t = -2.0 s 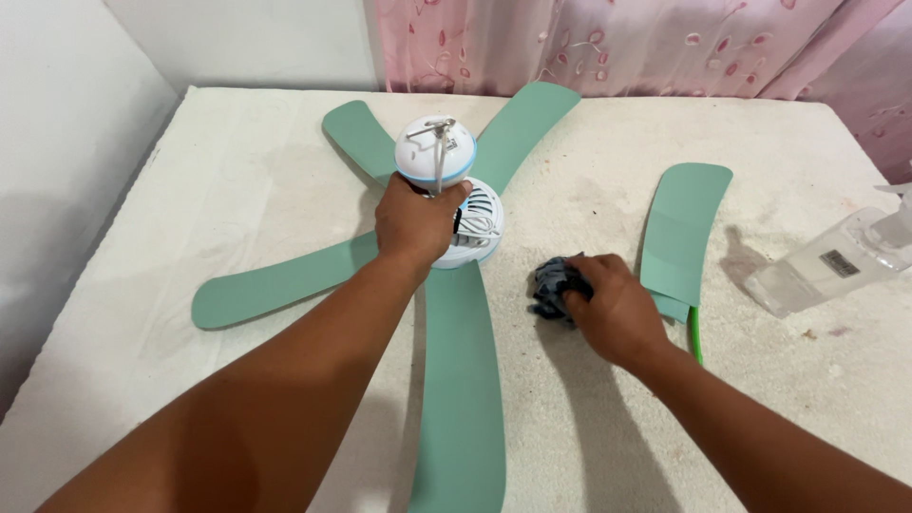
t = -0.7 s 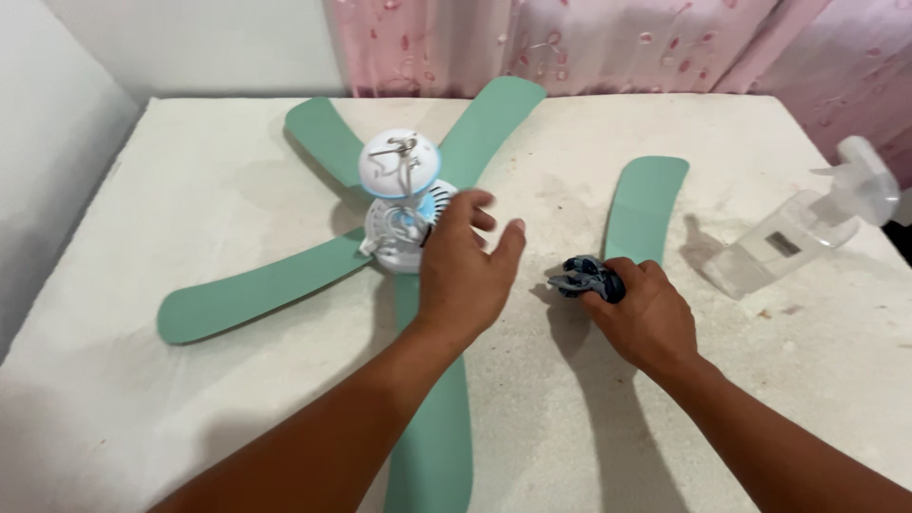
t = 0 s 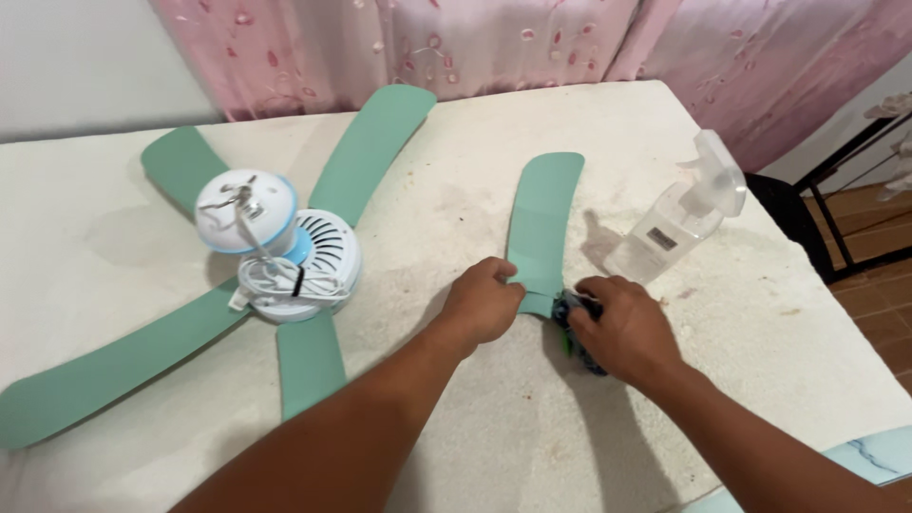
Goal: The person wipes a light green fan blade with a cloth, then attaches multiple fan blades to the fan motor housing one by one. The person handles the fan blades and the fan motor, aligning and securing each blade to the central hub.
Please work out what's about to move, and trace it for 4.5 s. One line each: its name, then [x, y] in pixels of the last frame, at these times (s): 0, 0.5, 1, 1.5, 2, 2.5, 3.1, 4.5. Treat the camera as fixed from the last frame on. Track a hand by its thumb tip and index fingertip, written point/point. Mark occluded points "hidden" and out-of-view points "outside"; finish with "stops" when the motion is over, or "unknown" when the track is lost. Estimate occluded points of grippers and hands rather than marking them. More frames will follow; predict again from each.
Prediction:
light green fan blade: [540, 232] [547, 220] [464, 211] [445, 240] [444, 276] [476, 274] [476, 271] [478, 253]
left hand: [520, 287]/[510, 269] [523, 278]/[522, 261] [414, 268]/[424, 239] [365, 263]/[373, 231] [348, 285]/[368, 264] [320, 251]/[267, 251] [296, 226]/[271, 226] [330, 297]/[254, 248]
right hand: [573, 312]/[583, 290] [545, 281]/[553, 264] [476, 273]/[492, 249] [444, 316]/[445, 237] [442, 331]/[409, 243] [455, 314]/[434, 239] [453, 312]/[440, 235] [431, 296]/[420, 218]

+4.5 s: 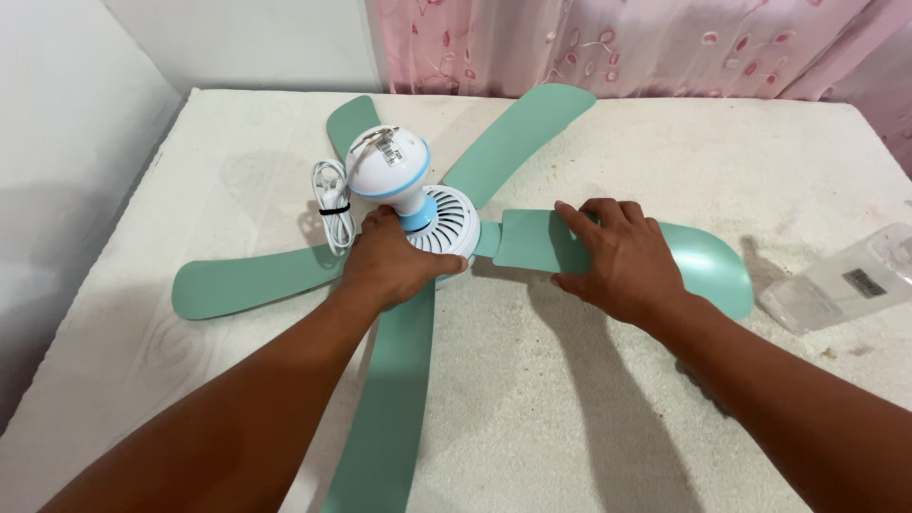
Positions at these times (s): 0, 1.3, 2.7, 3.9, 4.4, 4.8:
light green fan blade: [616, 252] [612, 265] [621, 293] [611, 270] stops
right hand: [558, 286]/[562, 207] [552, 303]/[552, 221] [532, 313]/[559, 238] [527, 304]/[537, 228] [519, 307]/[536, 230] [516, 307]/[532, 229]

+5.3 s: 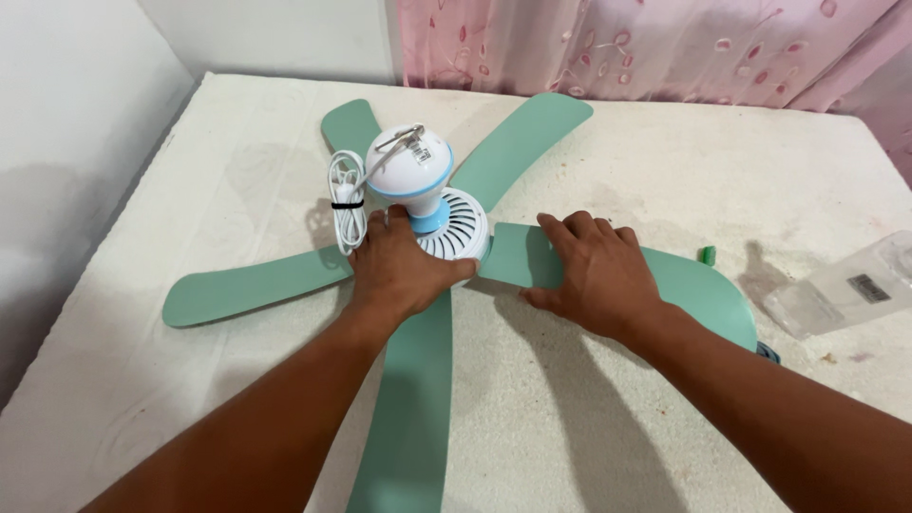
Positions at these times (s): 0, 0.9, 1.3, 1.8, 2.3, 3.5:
light green fan blade: [624, 274] [609, 288] [611, 286] [610, 285] [609, 287] [613, 254]
left hand: [471, 270]/[403, 209] [482, 285]/[405, 202] [478, 288]/[416, 203] [479, 286]/[415, 207] [478, 289]/[415, 210] [492, 264]/[407, 205]
right hand: [528, 305]/[546, 219] [528, 320]/[540, 233] [532, 313]/[541, 233] [537, 311]/[535, 234] [534, 314]/[533, 236] [535, 285]/[533, 207]

